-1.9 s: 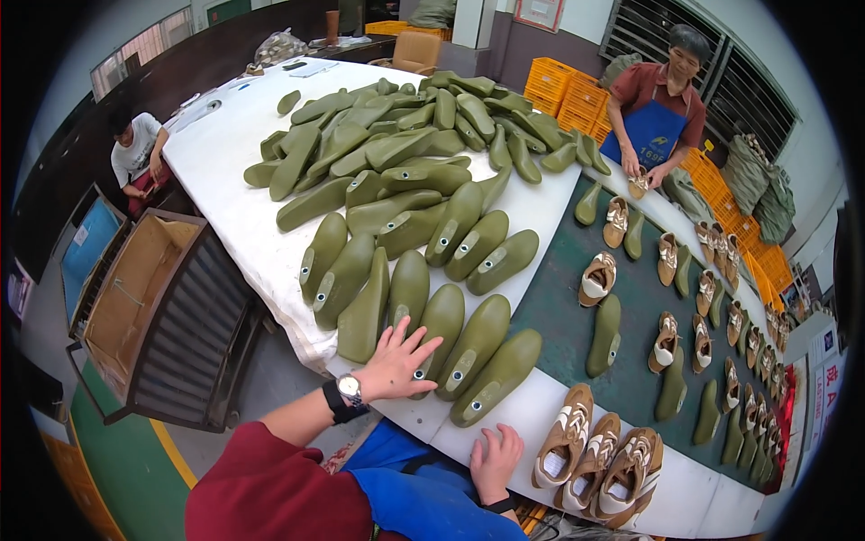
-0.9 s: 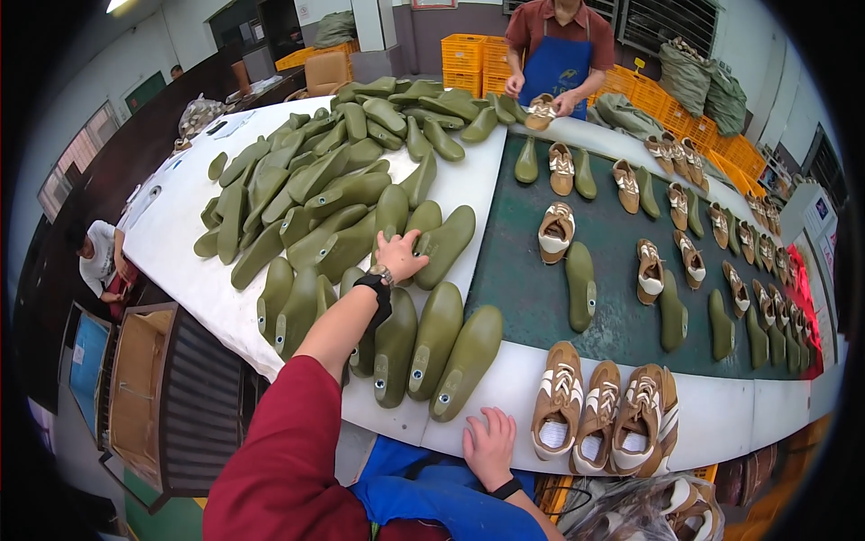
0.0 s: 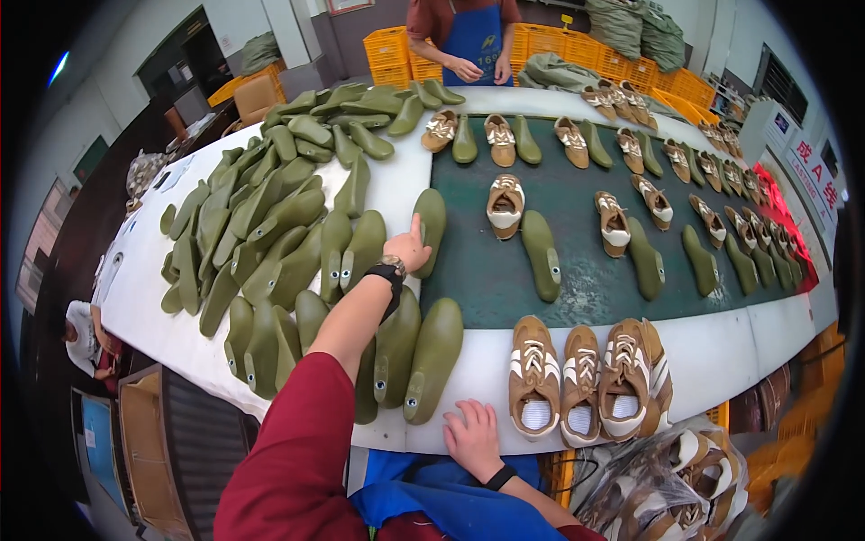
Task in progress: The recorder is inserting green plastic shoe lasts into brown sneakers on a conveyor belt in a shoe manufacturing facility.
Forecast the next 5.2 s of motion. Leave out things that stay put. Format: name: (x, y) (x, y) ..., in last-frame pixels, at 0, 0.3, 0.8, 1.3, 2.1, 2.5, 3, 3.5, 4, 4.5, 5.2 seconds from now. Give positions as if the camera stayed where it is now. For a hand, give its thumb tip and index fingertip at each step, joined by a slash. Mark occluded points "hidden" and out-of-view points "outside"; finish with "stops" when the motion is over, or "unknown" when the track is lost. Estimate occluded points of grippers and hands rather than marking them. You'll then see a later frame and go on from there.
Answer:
green plastic shoe last: (427, 230) (451, 247) (450, 253) (476, 253) stops
brown sneaker with white stripes: (534, 376) (534, 376) (534, 376) (534, 376) (454, 364) (391, 368) (427, 387) (437, 365) (420, 226) (446, 212) (455, 210)
left hand: (430, 250)/(412, 217) (453, 269)/(437, 240) (445, 277)/(435, 238) (436, 408)/(447, 366) (463, 435)/(437, 377) (406, 414)/(365, 353) (409, 456)/(394, 387) (411, 424)/(390, 401) (397, 252)/(390, 239) (455, 233)/(440, 225) (392, 208)/(382, 190)
right hand: (447, 430)/(448, 417) (447, 429)/(447, 416) (443, 428)/(443, 415) (460, 439)/(459, 422) (448, 433)/(458, 415) (439, 412)/(443, 387) (489, 375)/(465, 350) (448, 389)/(455, 357) (509, 420)/(516, 405) (503, 426)/(510, 412) (506, 427)/(512, 411)

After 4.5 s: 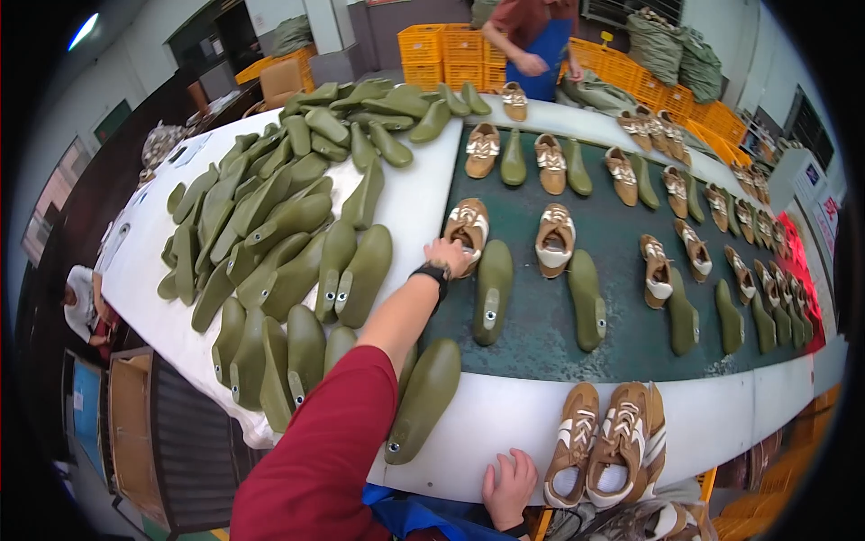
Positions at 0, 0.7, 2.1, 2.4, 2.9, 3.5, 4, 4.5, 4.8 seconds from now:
green plastic shoe last: (364, 195) (364, 195) (405, 223) (411, 249) (400, 247) (408, 272) stops
green plastic shoe last: (292, 277) (292, 277) (292, 277) (292, 277) (292, 277) (292, 277) (301, 267) (318, 255) (321, 252)
left hand: (472, 257)/(458, 246) (409, 221)/(400, 199) (403, 226)/(377, 223) (407, 254)/(400, 218) (400, 281)/(402, 260) (378, 282)/(347, 246) (301, 283)/(288, 267) (313, 261)/(301, 261) (279, 239)/(270, 226)
right hand: (491, 470)/(500, 459) (494, 472)/(503, 458) (482, 459)/(491, 447) (480, 455)/(489, 443) (481, 453)/(491, 442) stops

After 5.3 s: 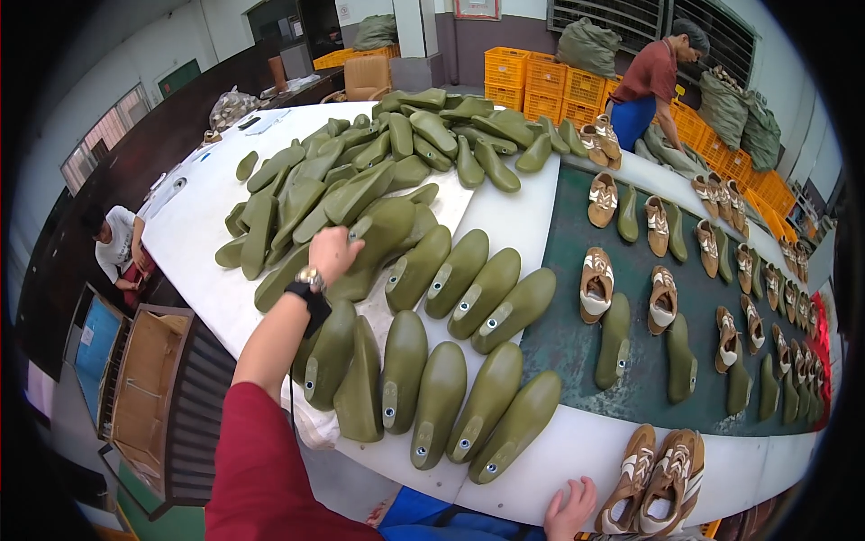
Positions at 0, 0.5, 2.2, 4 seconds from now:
green plastic shoe last: (377, 237) (397, 270) stops
left hand: (361, 245)/(343, 244) (416, 381)/(420, 341) (521, 456)/(512, 431) (527, 469)/(519, 445)

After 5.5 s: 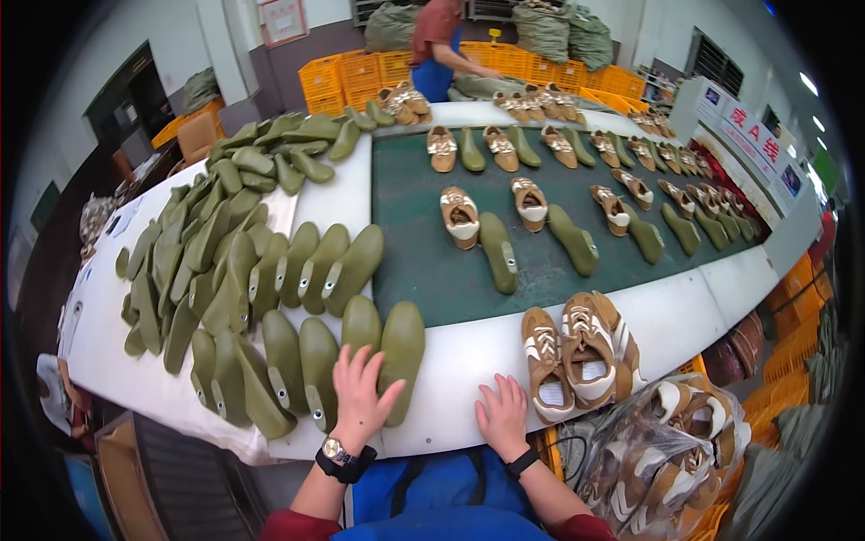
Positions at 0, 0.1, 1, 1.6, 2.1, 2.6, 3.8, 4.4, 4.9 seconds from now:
brown sneaker with white stripes: (588, 349) (588, 349) (588, 349) (588, 349) (588, 349) (571, 329) (464, 357) stops
left hand: (400, 385)/(380, 358) (414, 395)/(399, 359) outside (413, 380)/(409, 365) (407, 378)/(400, 353) (406, 383)/(400, 357) (412, 383)/(404, 363) (416, 384)/(409, 364) (405, 385)/(400, 365)
right hand: (480, 406)/(484, 389) (482, 406)/(486, 389) (486, 403)/(491, 387) (478, 405)/(483, 388) (536, 402)/(545, 383) (559, 400)/(586, 384) (462, 416)/(485, 384) stops

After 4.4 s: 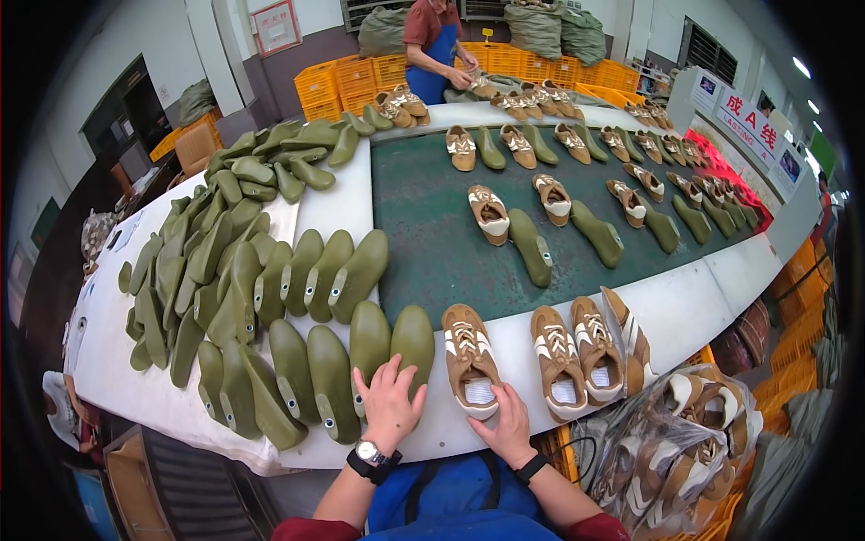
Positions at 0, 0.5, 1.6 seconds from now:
left hand: (424, 389)/(416, 370) (413, 391)/(407, 371) (405, 394)/(397, 373)

